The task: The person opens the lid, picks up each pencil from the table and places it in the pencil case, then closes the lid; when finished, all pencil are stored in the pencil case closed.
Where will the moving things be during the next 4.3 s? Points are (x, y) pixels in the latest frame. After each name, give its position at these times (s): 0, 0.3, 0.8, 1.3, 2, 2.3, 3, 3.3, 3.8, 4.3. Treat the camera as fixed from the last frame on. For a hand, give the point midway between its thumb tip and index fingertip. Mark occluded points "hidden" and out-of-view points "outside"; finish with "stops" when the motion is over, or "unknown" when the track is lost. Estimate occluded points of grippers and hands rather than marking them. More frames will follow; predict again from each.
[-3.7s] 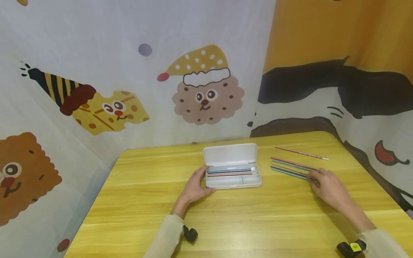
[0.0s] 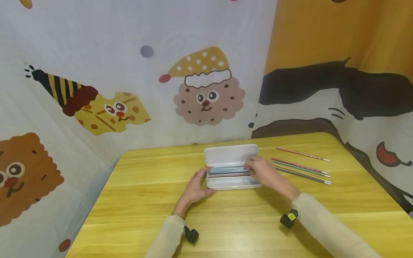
right hand: (249, 171) (246, 171) (243, 173) (241, 173) (266, 168) (287, 173) (313, 182) stops

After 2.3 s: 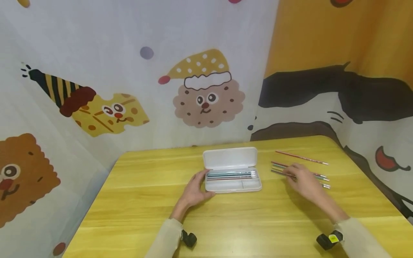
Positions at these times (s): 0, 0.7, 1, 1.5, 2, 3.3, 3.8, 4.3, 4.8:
dark striped pencil: (299, 178) (298, 179) (298, 179) (298, 178) (298, 178) (263, 173) (250, 172) (234, 173) (231, 174)
right hand: (286, 176) (313, 185) (313, 185) (315, 185) (315, 184) (278, 176) (265, 175) (256, 174) (249, 176)

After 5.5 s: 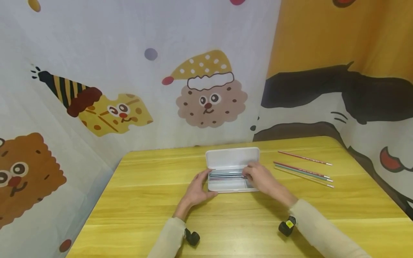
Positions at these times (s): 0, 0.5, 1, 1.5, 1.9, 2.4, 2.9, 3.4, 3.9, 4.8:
yellow pencil: (303, 177) (303, 177) (303, 177) (301, 177) (301, 176) (301, 176) (297, 175) (288, 173) (274, 173) (242, 172)
right hand: (247, 177) (272, 172) (312, 180) (318, 181) (317, 182) (318, 182) (313, 180) (304, 178) (288, 176) (262, 174)

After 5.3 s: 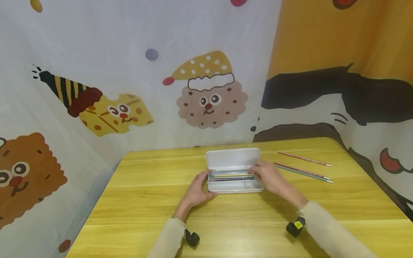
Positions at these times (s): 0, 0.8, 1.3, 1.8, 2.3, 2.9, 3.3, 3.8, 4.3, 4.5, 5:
teal striped pencil: (304, 173) (304, 173) (304, 173) (304, 173) (303, 174) (303, 174) (302, 174) (301, 173) (292, 172) (288, 172) (275, 171)
right hand: (254, 175) (249, 176) (250, 176) (284, 172) (317, 179) (316, 179) (317, 178) (315, 179) (306, 177) (303, 177) (289, 175)

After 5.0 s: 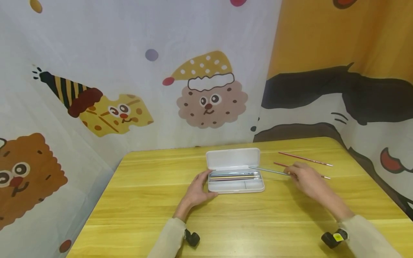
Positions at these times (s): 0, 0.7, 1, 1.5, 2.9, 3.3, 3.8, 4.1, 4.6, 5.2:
teal striped pencil: (275, 171) (249, 172) (242, 172) (235, 172) stops
right hand: (289, 175) (266, 174) (260, 173) (253, 173) (255, 171) (283, 170) (309, 172) (313, 173) stops

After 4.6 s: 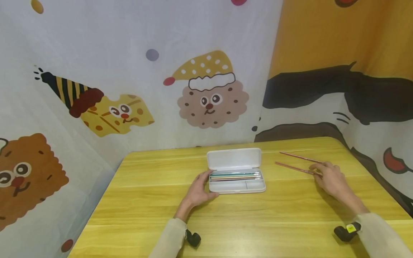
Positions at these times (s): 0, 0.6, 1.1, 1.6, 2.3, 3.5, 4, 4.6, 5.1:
red patterned pencil: (303, 170) (303, 170) (302, 171) (296, 171) (283, 170) (240, 171) (236, 172) stops
right hand: (314, 173) (315, 175) (315, 174) (309, 174) (296, 173) (260, 172) (252, 173) (246, 173) (245, 172)

